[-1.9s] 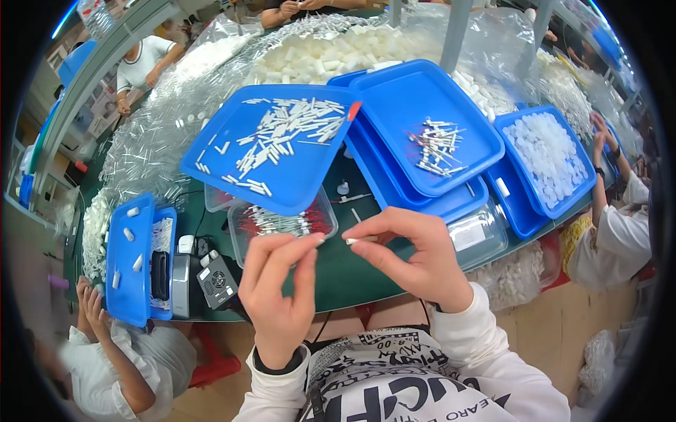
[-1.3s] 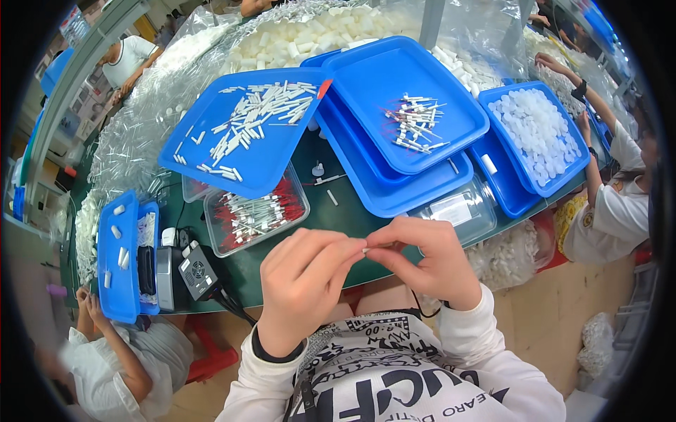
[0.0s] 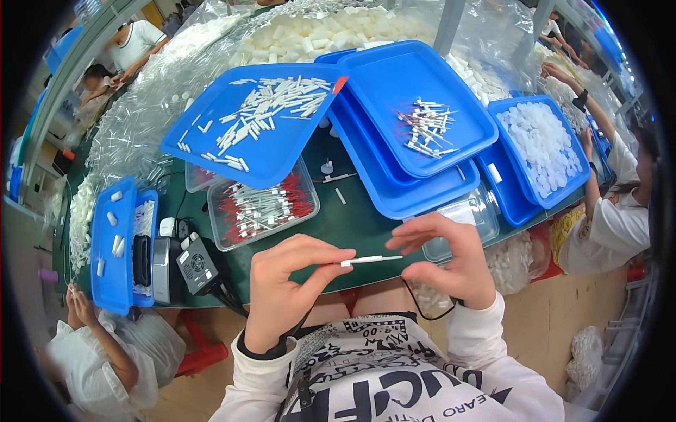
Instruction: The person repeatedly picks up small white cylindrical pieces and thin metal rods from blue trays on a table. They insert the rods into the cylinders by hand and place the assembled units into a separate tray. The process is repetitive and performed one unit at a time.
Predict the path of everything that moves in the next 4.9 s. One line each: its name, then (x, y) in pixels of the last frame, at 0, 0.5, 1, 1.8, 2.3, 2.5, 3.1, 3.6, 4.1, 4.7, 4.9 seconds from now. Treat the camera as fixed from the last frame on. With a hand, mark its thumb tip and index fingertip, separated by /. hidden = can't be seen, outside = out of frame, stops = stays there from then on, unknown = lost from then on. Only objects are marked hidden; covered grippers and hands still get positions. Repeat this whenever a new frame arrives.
thin rod with red wires and white collar: (365, 260) (367, 205) hidden hidden hidden hidden hidden hidden hidden hidden hidden
small white cylinder: (369, 260) (373, 207) hidden hidden hidden hidden hidden hidden hidden hidden hidden
thin rod with red wires and white collar: hidden hidden hidden hidden (214, 232) (242, 227) (352, 242) (362, 253) (365, 263) stops
small white cylinder: hidden hidden hidden hidden hidden hidden (397, 242) (401, 248) (374, 263) stops
left hand: (345, 265)/(351, 251) (315, 238)/(305, 204) (280, 200)/(283, 189) (266, 207)/(266, 202) (212, 241)/(207, 234) (236, 240)/(231, 233) (330, 242)/(331, 234) (357, 262)/(357, 249) (358, 269)/(358, 256) (363, 267)/(360, 258) (356, 266)/(352, 258)
right hand: (392, 271)/(393, 235) (378, 201)/(379, 198) (400, 98)/(401, 87) (300, 106)/(296, 104) (304, 111)/(304, 104) (304, 97)/(305, 89) (398, 247)/(385, 238) (396, 252)/(394, 241) (381, 267)/(383, 258) (378, 269)/(379, 255) (385, 264)/(385, 251)

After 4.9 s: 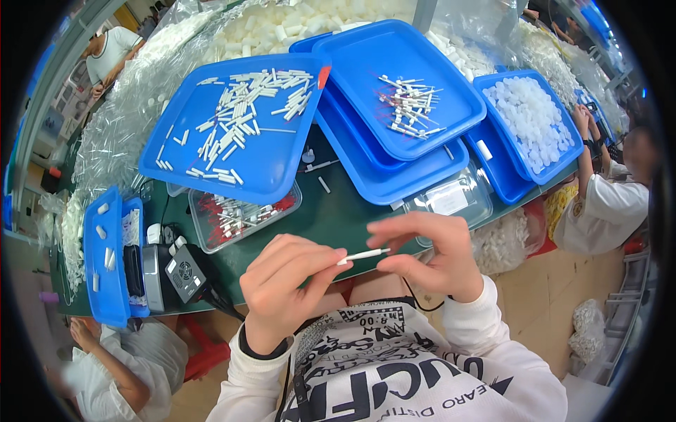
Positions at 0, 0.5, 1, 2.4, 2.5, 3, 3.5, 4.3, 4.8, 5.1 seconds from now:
thin rod with red wires and white collar: (357, 256) (405, 96) hidden hidden hidden hidden hidden hidden hidden hidden
small white cylinder: (365, 254) (409, 96) hidden hidden hidden hidden hidden hidden hidden hidden
thin rod with red wires and white collar: hidden hidden hidden (328, 235) (334, 236) (361, 244) (356, 247) (372, 257) (377, 262) (377, 272)
small white cylinder: hidden hidden hidden (371, 248) (378, 244) (396, 219) (397, 250) (416, 255) (389, 261) (384, 268)
left hand: (345, 260)/(339, 253) (213, 212)/(208, 205) (234, 212)/(228, 206) (295, 251)/(296, 245) (309, 250)/(309, 243) (338, 252)/(354, 233) (340, 255)/(333, 242) (349, 265)/(355, 259) (366, 266)/(364, 250) (368, 270)/(377, 262)
right hand: (374, 256)/(374, 243) (418, 99)/(420, 94) (302, 89)/(298, 79) (365, 261)/(341, 252) (370, 262)/(345, 253) (401, 226)/(387, 251) (400, 257)/(386, 231) (420, 257)/(405, 250) (393, 259)/(395, 252) (387, 270)/(389, 260)

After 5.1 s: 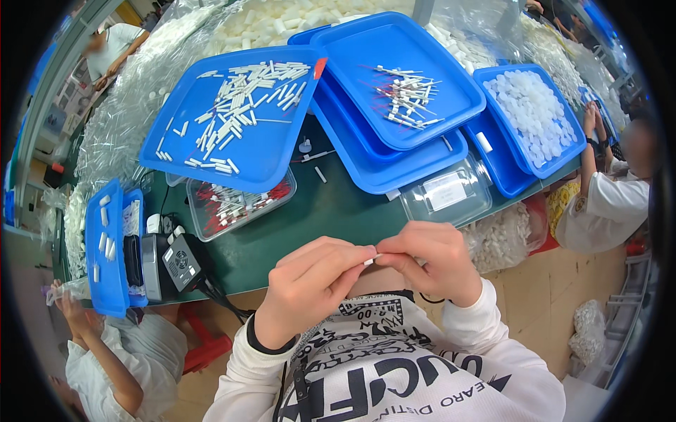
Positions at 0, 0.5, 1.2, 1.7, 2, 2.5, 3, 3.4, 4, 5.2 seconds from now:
thin rod with red wires and white collar: (371, 261) (344, 247) (383, 70) stops
small white cylinder: (377, 256) (388, 151) (391, 68) stops
thin rod with red wires and white collar: hidden hidden hidden hidden hidden (212, 208) (326, 235) (344, 234) (346, 235) (351, 249)
small white cylinder: hidden hidden hidden hidden hidden (267, 96) (349, 227) (378, 222) (378, 222) (364, 244)
left hand: (361, 259)/(369, 250) (330, 255)/(327, 232) (227, 201)/(225, 197) (201, 211)/(199, 213) (194, 224)/(193, 224) (204, 220)/(204, 201) (334, 232)/(332, 210) (345, 242)/(349, 217) (338, 245)/(337, 230) (344, 247)/(347, 236)
right hand: (381, 259)/(383, 249) (357, 244)/(361, 238) (390, 75)/(391, 61) (294, 101)/(291, 97) (296, 103)/(291, 98) (275, 96)/(270, 92) (363, 230)/(352, 219) (383, 228)/(377, 217) (384, 225)/(386, 216) (365, 248)/(363, 243)

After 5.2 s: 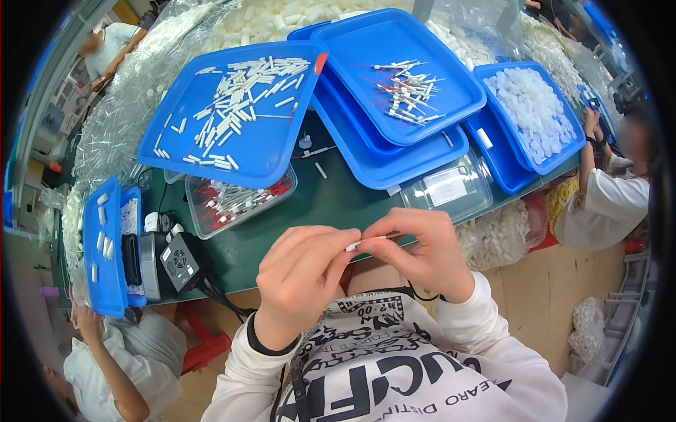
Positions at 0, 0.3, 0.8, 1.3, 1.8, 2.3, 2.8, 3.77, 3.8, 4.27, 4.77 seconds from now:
thin rod with red wires and white collar: (354, 246) (346, 242) (401, 64) hidden hidden hidden hidden hidden hidden hidden hidden
small white cylinder: (368, 241) (354, 238) (409, 64) hidden hidden hidden hidden hidden hidden hidden hidden
thin rod with red wires and white collar: hidden hidden hidden hidden (291, 186) (347, 215) (352, 229) (362, 197) (362, 196) (368, 225) (375, 255)
small white cylinder: hidden hidden hidden hidden (313, 186) (357, 213) (373, 224) (373, 202) (373, 201) (383, 228) (395, 249)
thin rod with red wires and white collar: hidden hidden hidden hidden (322, 264) (322, 264) (322, 264) (319, 249) (317, 243) (297, 215) (297, 215)
left hand: (346, 244)/(350, 232) (350, 247)/(348, 226) (239, 199)/(238, 189) (228, 201)/(227, 196) (273, 198)/(283, 183) (333, 220)/(344, 205) (328, 238)/(341, 224) (306, 252)/(308, 246) (305, 247)/(306, 243) (354, 241)/(350, 223) (362, 261)/(368, 246)
right hand: (368, 245)/(366, 239) (362, 244)/(363, 235) (419, 66)/(426, 59) (291, 99)/(286, 94) (322, 188)/(315, 175) (366, 218)/(359, 206) (367, 233)/(360, 221) (384, 203)/(368, 202) (384, 203)/(368, 203) (385, 234)/(383, 220) (402, 249)/(400, 240)

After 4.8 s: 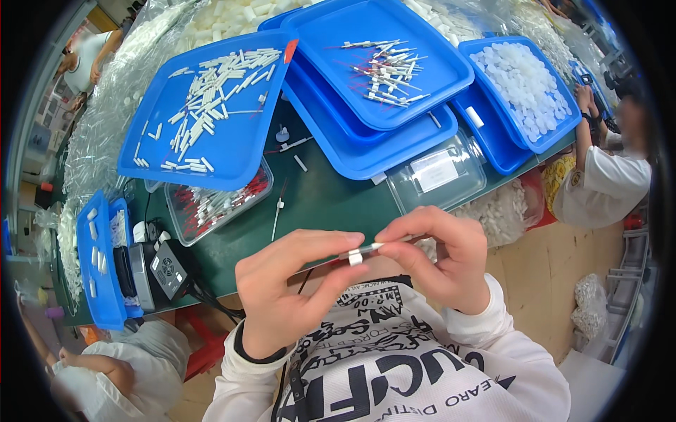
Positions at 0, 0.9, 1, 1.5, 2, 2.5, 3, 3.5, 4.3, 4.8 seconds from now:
thin rod with red wires and white collar: (356, 253) (363, 261) (364, 260) (360, 261) (363, 267) (352, 253) (398, 42) hidden hidden hidden
small white cylinder: (377, 246) (377, 258) (378, 258) (374, 257) (372, 265) (362, 249) (407, 41) hidden hidden hidden
thin rod with red wires and white collar: hidden hidden hidden hidden hidden hidden hidden hidden (245, 231) (326, 233)
small white cylinder: hidden hidden hidden hidden hidden hidden hidden hidden (261, 150) (363, 225)
left hand: (343, 260)/(347, 244) (350, 262)/(350, 250) (350, 263)/(351, 251) (349, 265)/(347, 255) (355, 270)/(352, 258) (340, 260)/(339, 248) (195, 199)/(190, 192) (197, 206)/(196, 196) (232, 249)/(224, 238) (301, 244)/(301, 235)
right hand: (386, 245)/(383, 236) (387, 251)/(384, 246) (388, 251)/(385, 246) (382, 254)/(382, 247) (378, 264)/(378, 255) (377, 250)/(372, 240) (410, 44)/(412, 40) (297, 53)/(293, 46) (269, 154)/(263, 140) (371, 228)/(355, 215)

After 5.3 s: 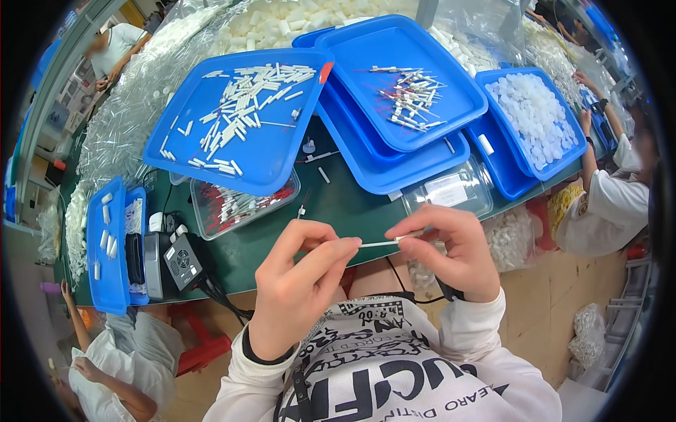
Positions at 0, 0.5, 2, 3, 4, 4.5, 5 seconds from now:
thin rod with red wires and white collar: (370, 245) (377, 245) (384, 250) (424, 86) hidden hidden hidden
small white cylinder: (400, 239) (409, 242) (387, 251) (431, 86) hidden hidden hidden
thin rod with red wires and white collar: hidden hidden hidden hidden (216, 201) (232, 217) (310, 232)
small white cylinder: hidden hidden hidden hidden hidden (251, 107) (356, 220)
left hand: (344, 250)/(353, 239) (352, 253)/(362, 240) (364, 259)/(373, 252) (225, 194)/(224, 185) (210, 206)/(207, 197) (223, 235)/(216, 226) (288, 245)/(285, 233)
right hand: (403, 244)/(393, 232) (410, 247)/(401, 235) (395, 253)/(392, 247) (441, 93)/(433, 83) (262, 117)/(258, 112) (256, 117)/(255, 105) (359, 227)/(340, 217)

